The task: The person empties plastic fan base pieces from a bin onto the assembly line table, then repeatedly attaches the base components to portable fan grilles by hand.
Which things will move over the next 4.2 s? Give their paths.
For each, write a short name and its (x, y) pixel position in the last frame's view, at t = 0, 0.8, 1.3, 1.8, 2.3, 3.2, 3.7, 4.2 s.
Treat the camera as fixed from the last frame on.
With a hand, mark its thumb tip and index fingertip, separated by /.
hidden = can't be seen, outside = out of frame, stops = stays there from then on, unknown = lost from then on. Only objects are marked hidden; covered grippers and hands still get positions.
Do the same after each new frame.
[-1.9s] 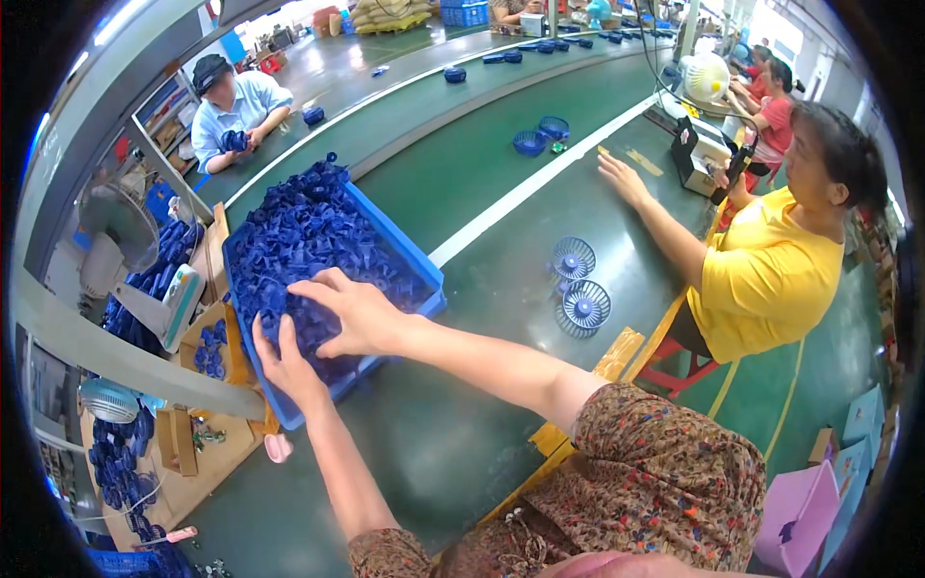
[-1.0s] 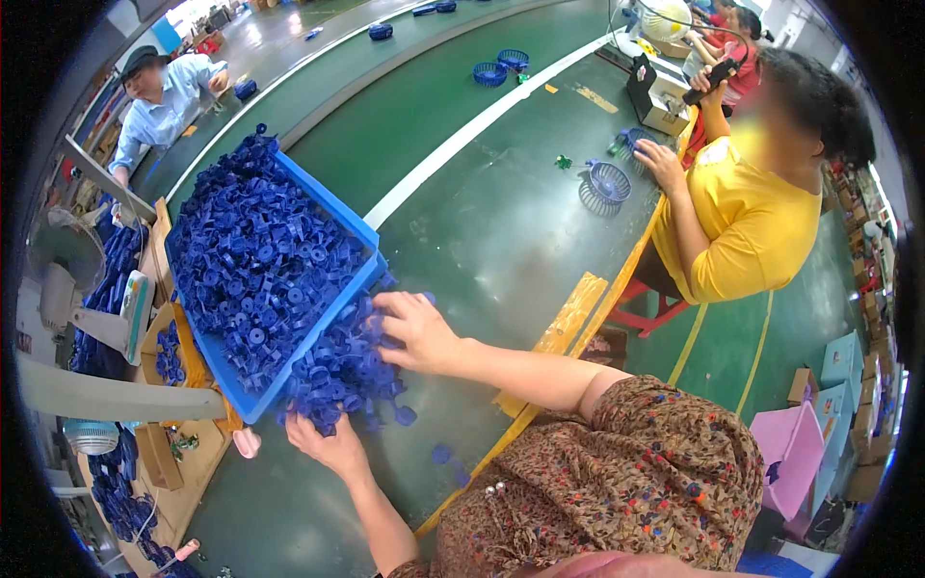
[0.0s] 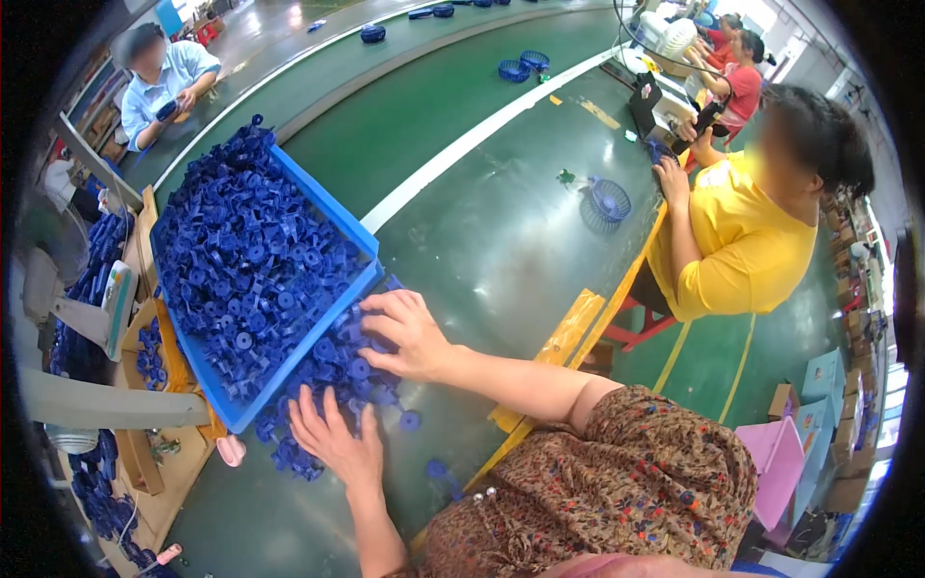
blue plastic fan base piece: hidden hidden (417, 299) (417, 299) (417, 299) (420, 303) (427, 297) (437, 292)
left hand: (364, 406)/(327, 389) (353, 412)/(335, 400) (430, 410)/(414, 393) (446, 464)/(433, 446) (335, 407)/(330, 399) (396, 416)/(389, 399) (389, 418)/(389, 406) (401, 420)/(405, 407)
right hand: (368, 353)/(367, 326) (409, 340)/(403, 320) (449, 321)/(451, 305) (428, 335)/(433, 325) (428, 335)/(435, 326) (437, 316)/(436, 318) (440, 314)/(434, 303) (443, 306)/(436, 295)

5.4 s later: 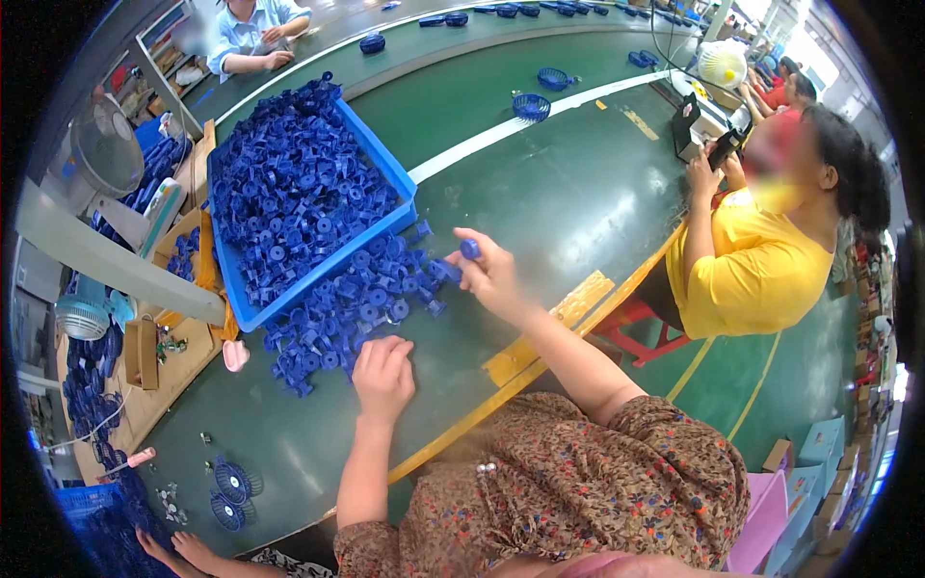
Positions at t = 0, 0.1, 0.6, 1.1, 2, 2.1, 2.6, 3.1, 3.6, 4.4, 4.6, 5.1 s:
round blue fan grille: (231, 481) (231, 481) (231, 481) (231, 481) (231, 481) (231, 481) (231, 481) (285, 442) (337, 420) (411, 391) (420, 388) (418, 385)
blue plastic fan base piece: (465, 253) (478, 257) (423, 231) (506, 274) (506, 289) (514, 279) (543, 258) (509, 288) (499, 294) (477, 319) (418, 387) (418, 387)
left hand: (402, 357)/(407, 345) (402, 358)/(408, 347) (401, 358)/(406, 346) (401, 358)/(407, 347) (404, 369)/(409, 358) (409, 372)/(416, 361) (270, 462)/(257, 456) (303, 457)/(286, 458) (401, 430)/(361, 410) (386, 416)/(381, 416) (401, 414)/(400, 419) (392, 410)/(389, 411)
right hand: (460, 262)/(455, 232) (471, 266)/(467, 237) (421, 242)/(413, 213) (496, 278)/(492, 258) (517, 281)/(516, 260) (521, 276)/(522, 261) (544, 261)/(546, 250) (516, 296)/(518, 277) (509, 304)/(508, 282) (483, 331)/(482, 307) (434, 387)/(426, 366) (432, 390)/(423, 370)

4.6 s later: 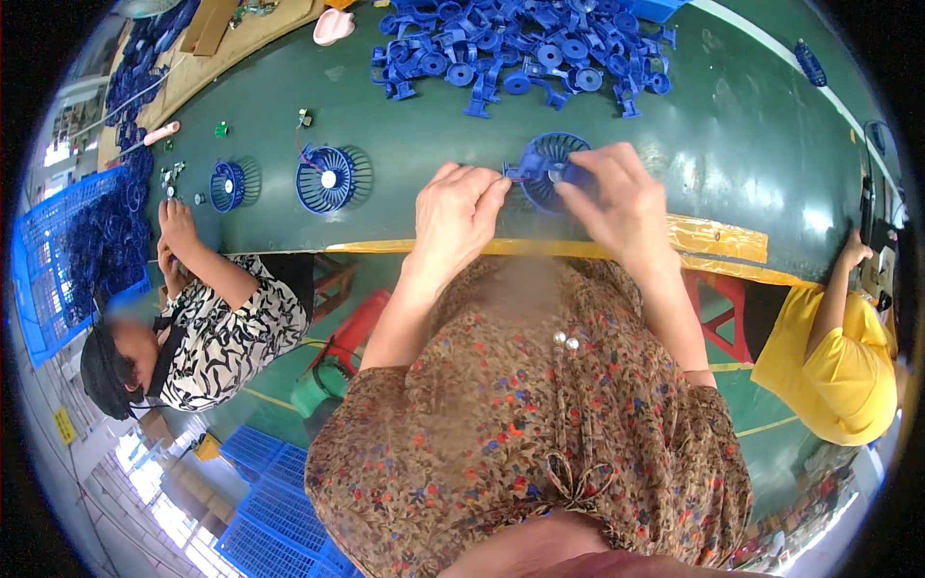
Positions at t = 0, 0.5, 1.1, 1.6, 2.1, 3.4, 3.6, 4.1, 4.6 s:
round blue fan grille: (555, 172) (555, 167) (552, 166) (550, 164) (602, 167) (780, 200) stops
round blue fan grille: (325, 179) (325, 179) (325, 179) (325, 179) (325, 179) (496, 177) (500, 179) (530, 188) (531, 187)
blue plastic fan base piece: hidden hidden hidden hidden hidden (619, 149) (614, 149) (608, 148) (521, 193)
left hand: (505, 184)/(499, 188) (498, 173)/(494, 172) (531, 161)/(491, 131) (526, 160)/(498, 135) (480, 156)/(463, 126) (445, 183)/(440, 154) (447, 181)/(439, 166) (471, 197)/(470, 192) (478, 196)/(479, 193)
right hand: (567, 183)/(578, 155) (557, 183)/(567, 157) (555, 182)/(564, 170) (556, 180)/(555, 156) (596, 190)/(615, 157) (622, 157)/(637, 130) (620, 155)/(628, 128) (607, 164)/(622, 142) (538, 205)/(540, 176)

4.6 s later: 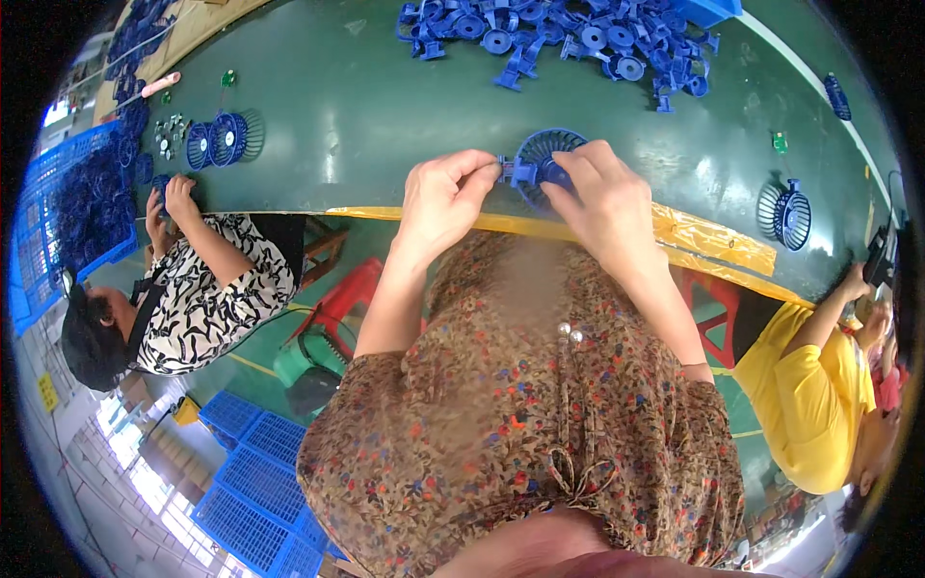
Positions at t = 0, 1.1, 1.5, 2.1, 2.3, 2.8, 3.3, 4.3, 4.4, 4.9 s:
round blue fan grille: (552, 168) (562, 171) (559, 171) (557, 162) (576, 180) (795, 210) (814, 230) stops
round blue fan grille: (227, 139) (227, 139) (227, 139) (227, 139) (227, 139) (227, 139) (227, 139) (547, 178) (558, 181) (555, 185)
round blue fan grille: hidden hidden hidden hidden hidden (203, 140) (214, 138) (235, 133) stops
blue plastic fan base piece: (538, 172) (543, 168) (543, 171) (527, 158) (560, 169) hidden hidden hidden hidden hidden
blue plastic fan base piece: hidden hidden hidden hidden hidden hidden (657, 100) (657, 168) (667, 170) (670, 173)
left hand: (491, 170)/(492, 167) (527, 163)/(502, 135) (526, 162)/(496, 129) (397, 110)/(395, 93) (286, 124)/(268, 116) (243, 115)/(234, 121) (248, 115)/(239, 116) (503, 194)/(473, 139) (504, 192)/(485, 141) (490, 177)/(492, 142)
right hand: (554, 187)/(560, 157) (556, 178)/(564, 171) (558, 176)/(564, 169) (543, 192)/(561, 156) (573, 216)/(587, 170) (780, 218)/(795, 217) (689, 119)/(698, 111) (662, 181)/(675, 154) (661, 183)/(683, 151) (671, 183)/(683, 162)

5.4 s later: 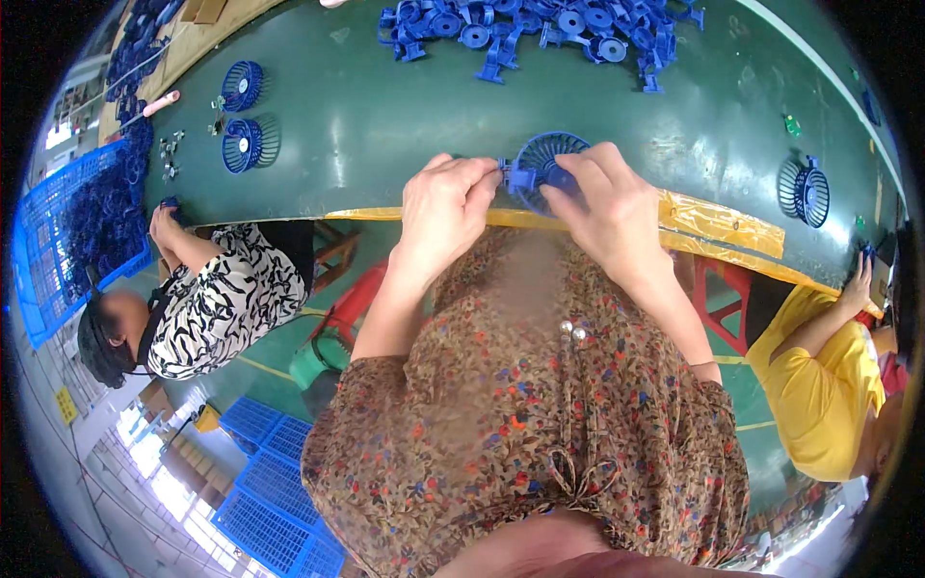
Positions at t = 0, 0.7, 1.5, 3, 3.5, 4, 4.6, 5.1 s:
round blue fan grille: (555, 171) (538, 166) (550, 166) (823, 182) stops
round blue fan grille: (241, 144) (241, 144) (241, 144) (538, 120) (542, 119) (573, 123) (566, 122) (565, 121)
blue plastic fan base piece: hidden hidden hidden (679, 69) (691, 139) (618, 131) (549, 137) (550, 135)
left hand: (493, 177)/(493, 168) (520, 165)/(480, 124) (446, 125)/(443, 104) (484, 150)/(493, 100) (485, 129)/(474, 106) (509, 131)/(504, 135) stops
right hand: (556, 190)/(566, 161) (549, 184)/(562, 173) (542, 199)/(556, 159) (686, 82)/(693, 64) (702, 140)/(713, 117) (620, 146)/(638, 124) (567, 146)/(570, 121) (564, 144)/(567, 115)

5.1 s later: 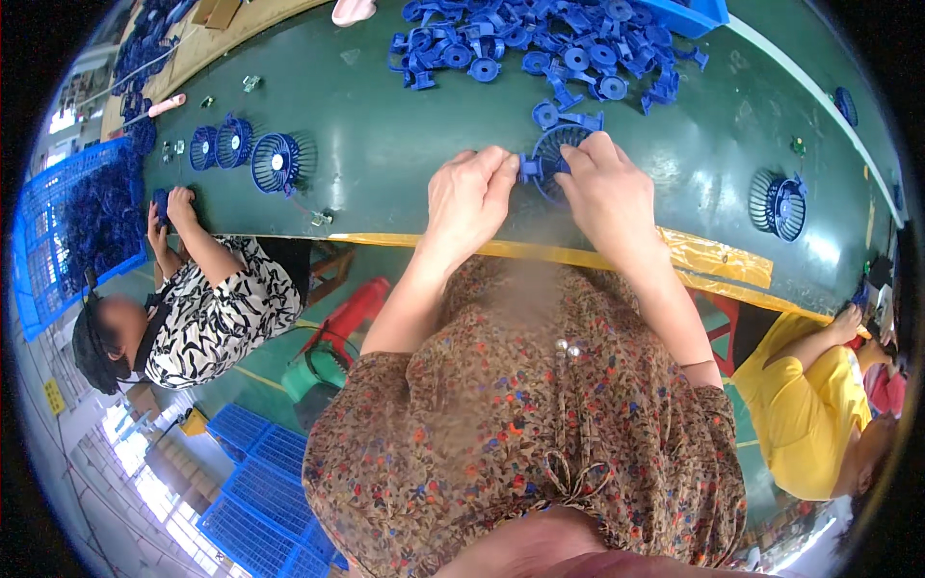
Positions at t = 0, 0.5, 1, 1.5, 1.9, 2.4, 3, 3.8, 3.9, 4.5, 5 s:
round blue fan grille: (567, 160) (567, 160) (562, 158) (769, 204) (773, 216) stops
round blue fan grille: (275, 162) (275, 162) (275, 162) (283, 163) (441, 146) (510, 168) (543, 183) (537, 185) (542, 192) (772, 195) (789, 205)
round blue fan grille: (233, 143) (233, 143) (233, 143) (233, 143) (233, 143) (233, 143) (233, 143) (233, 143) (233, 143) (233, 143) (251, 151)
blue plastic fan base piece: hidden hidden hidden (577, 115) (577, 115) (656, 171) (586, 174) (530, 177) (541, 181) hidden hidden
left hand: (514, 161)/(506, 167) (540, 152)/(509, 120) (548, 153)/(520, 129) (314, 156)/(274, 161) (464, 181)/(454, 173) (462, 186)/(450, 156) (485, 185)/(481, 182) (513, 171)/(484, 141) (519, 173)/(494, 142) (289, 137)/(268, 130) (287, 138)/(259, 134)
right hand: (562, 178)/(567, 150) (566, 175)/(569, 150) (566, 176)/(574, 157) (767, 200)/(781, 196) (607, 134)/(610, 116) (650, 169)/(664, 136) (590, 188)/(608, 166) (537, 192)/(547, 176) (533, 202)/(546, 169) (756, 201)/(773, 197) (617, 112)/(614, 86)

